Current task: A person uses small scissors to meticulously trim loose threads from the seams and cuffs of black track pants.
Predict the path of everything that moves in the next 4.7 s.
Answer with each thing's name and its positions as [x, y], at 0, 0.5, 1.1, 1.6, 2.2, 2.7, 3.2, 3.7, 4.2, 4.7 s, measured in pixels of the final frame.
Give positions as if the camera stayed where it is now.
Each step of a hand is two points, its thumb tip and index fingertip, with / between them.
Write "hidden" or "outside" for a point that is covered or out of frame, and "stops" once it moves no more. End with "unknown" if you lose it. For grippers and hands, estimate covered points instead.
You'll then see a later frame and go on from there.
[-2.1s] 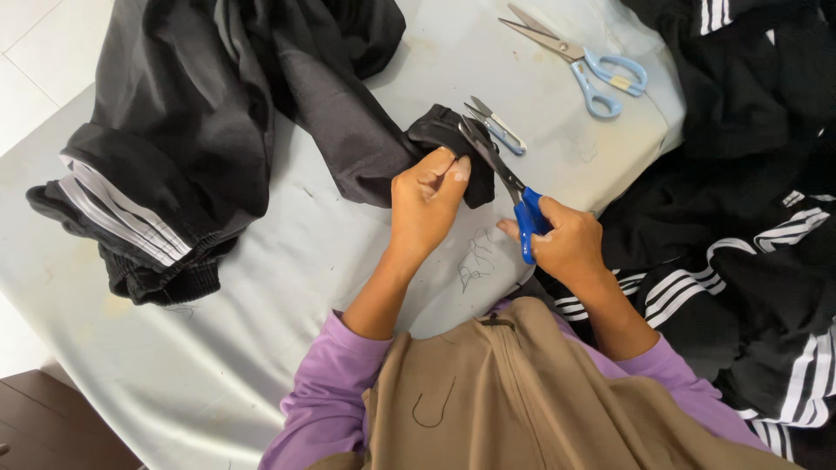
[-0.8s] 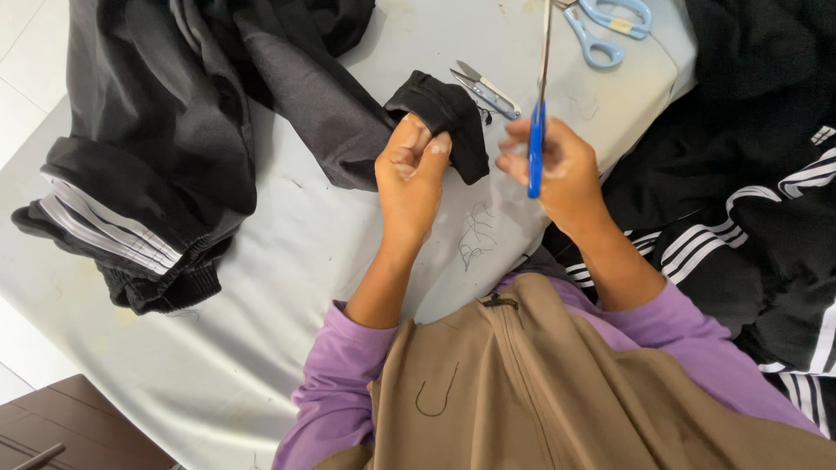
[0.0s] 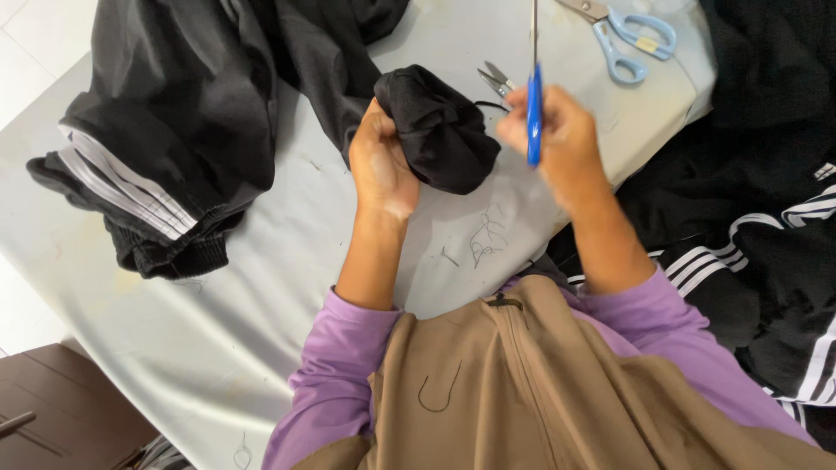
black track pants with red patch: [313, 65] [307, 76] [314, 79] [325, 95] [327, 136] [325, 114] [272, 92] [267, 23] [312, 60] [321, 87]
dark blue-handled scissors: [534, 81] [553, 33] [560, 25] stops
thin black fabric strip: [490, 106] [490, 106] [490, 106] [490, 106] [490, 106] [490, 106] [505, 78] [517, 57] stops
left hand: [397, 127]/[390, 122] [401, 131]/[394, 123] [406, 141]/[404, 129] [441, 206]/[445, 158] [366, 206]/[360, 167] [293, 206]/[302, 182] [199, 196]/[110, 195] [332, 10]/[327, 7] [299, 5]/[312, 7] [399, 115]/[377, 73]
right hand: [501, 128]/[504, 108] [548, 74]/[548, 65] [500, 300]/[505, 308] [516, 178]/[509, 173] [452, 215]/[425, 221] [486, 152]/[475, 143] [475, 103]/[473, 87] [510, 60]/[507, 59] [503, 62]/[503, 63] [469, 89]/[469, 61]

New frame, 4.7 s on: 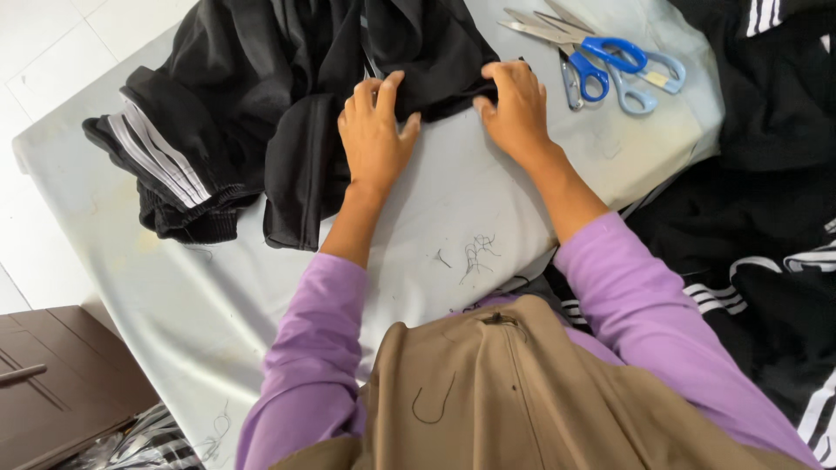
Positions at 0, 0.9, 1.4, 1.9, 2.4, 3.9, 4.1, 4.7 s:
black track pants with red patch: [346, 85] [352, 94] [333, 113] [347, 110] [339, 106] [337, 123] [341, 124] [334, 113]
left hand: [414, 118]/[396, 77] [363, 129]/[353, 106] [430, 116]/[428, 124] [413, 184]/[407, 168] [331, 135]/[345, 131] [421, 145]/[425, 127] [429, 146]/[433, 129] [439, 139]/[430, 159]
right hand: [482, 103]/[485, 76] [488, 113]/[488, 120] [448, 158]/[453, 136] [490, 108]/[481, 104] [487, 63]/[473, 100] [459, 134]/[451, 138] [471, 156]/[461, 159] [593, 75]/[599, 59]

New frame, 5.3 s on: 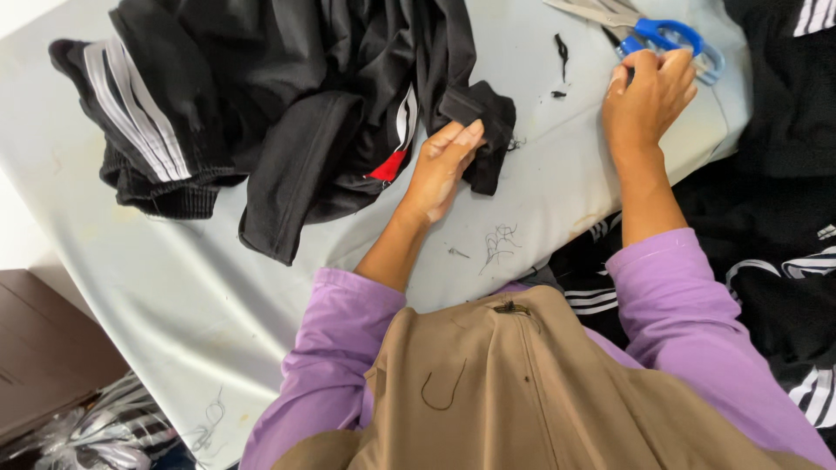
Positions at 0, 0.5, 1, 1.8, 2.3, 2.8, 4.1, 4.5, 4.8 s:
black track pants with red patch: [353, 94] [357, 97] [356, 94] [348, 91] [346, 93] [353, 86] [352, 131] stops
dark blue-handled scissors: [631, 29] [641, 37] [652, 25] [655, 41] stops
small thread snips: [617, 44] [627, 50] [636, 54] [604, 91] [607, 120] [608, 75] [497, 141] stops
light blue-handled scissors: [699, 60] [709, 58] [679, 33] [654, 72] stops
left hand: [478, 129]/[464, 147] [477, 127]/[463, 152] [475, 127]/[455, 154] [475, 125]/[457, 151] [477, 128]/[453, 155] [474, 131]/[478, 137] [485, 138]/[479, 159] [486, 139]/[471, 167] [486, 142]/[486, 165]
right hand: [626, 72]/[629, 68] [647, 86]/[662, 51] [661, 55]/[665, 64] [615, 108]/[623, 96] [620, 139]/[614, 131] [600, 91]/[599, 83] [505, 135]/[510, 141] [510, 136]/[515, 134] [514, 138]/[516, 140]

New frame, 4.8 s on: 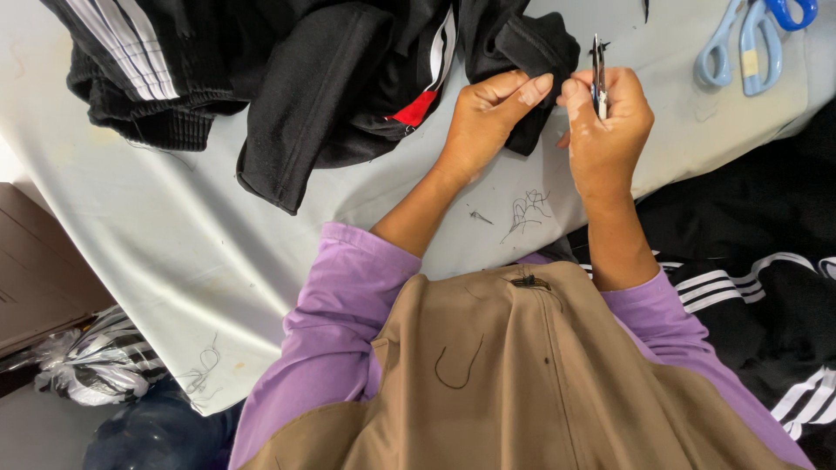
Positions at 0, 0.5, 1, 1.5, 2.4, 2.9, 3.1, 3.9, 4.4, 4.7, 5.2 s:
black track pants with red patch: [381, 55] [390, 54] outside stops
small thread snips: [598, 80] [601, 90] [609, 75] [619, 142] [620, 96] [617, 98] [618, 95] [626, 97] [613, 102] stops
left hand: [545, 83]/[539, 113] [555, 88]/[513, 122] [568, 38]/[570, 51] [553, 40]/[558, 38] [548, 49]/[552, 45] [552, 52]/[557, 48] [555, 60]/[560, 56] stops
right hand: [574, 82]/[575, 85] [578, 98]/[579, 103] [594, 80]/[589, 84] [589, 130]/[585, 115] [595, 98]/[611, 95] [590, 100]/[608, 95] [597, 96]/[610, 96] [607, 97]/[615, 99] [592, 106]/[608, 105] [588, 101]/[601, 100] [590, 100]/[597, 101]

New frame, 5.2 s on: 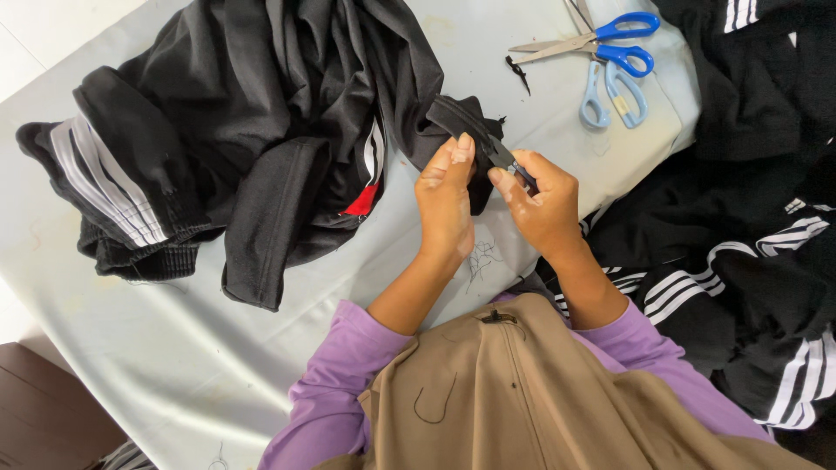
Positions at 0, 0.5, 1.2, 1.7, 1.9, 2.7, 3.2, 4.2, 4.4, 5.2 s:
small thread snips: [512, 164] [516, 164] [532, 182] [551, 168] [507, 233] [497, 155] [499, 171] [505, 176] [515, 165] [467, 233]
left hand: [465, 146]/[469, 137] [457, 142]/[462, 132] [432, 127]/[434, 119] [429, 122]/[433, 111] [411, 114]/[416, 107] [372, 109]/[378, 91] [344, 110]/[361, 96] [409, 108]/[427, 96] [455, 136]/[450, 135] [439, 120]/[438, 149]
right hand: [497, 168]/[503, 166] [501, 175]/[511, 169] [501, 184]/[498, 190] [508, 171]/[502, 168] [476, 251]/[468, 246] [487, 164]/[485, 142] [475, 190]/[476, 145] [479, 167]/[468, 178] [489, 154]/[475, 162] [441, 228]/[439, 225]

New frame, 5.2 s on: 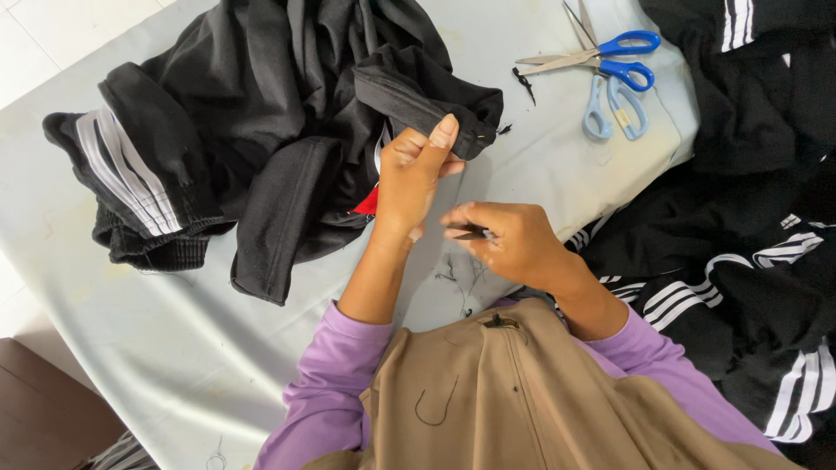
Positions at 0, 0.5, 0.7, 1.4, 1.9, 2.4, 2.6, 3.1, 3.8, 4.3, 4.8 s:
black track pants with red patch: [333, 120] [330, 120] [333, 120] [336, 121] [332, 120] [324, 111] stops
small thread snips: [473, 232] [523, 160] [508, 160] [501, 151] [521, 195] [501, 135] [511, 129] [523, 151] [510, 154] [509, 220] [503, 152]
left hand: [450, 124]/[448, 152] [446, 121]/[446, 148] [452, 122]/[444, 154] [461, 127]/[450, 163] [437, 121]/[445, 146] [398, 106]/[412, 86] [454, 124]/[443, 101] [430, 111]/[427, 117] [408, 110]/[408, 115] [398, 112]/[402, 115] [405, 112]/[409, 114]
right hand: [448, 227]/[446, 224] [515, 159]/[524, 124] [499, 162]/[503, 131] [497, 154]/[493, 135] [483, 189]/[482, 198] [470, 139]/[471, 125] [471, 138]/[475, 130] [486, 136]/[493, 124] [470, 147]/[485, 115] [464, 233]/[473, 244] [483, 155]/[496, 148]

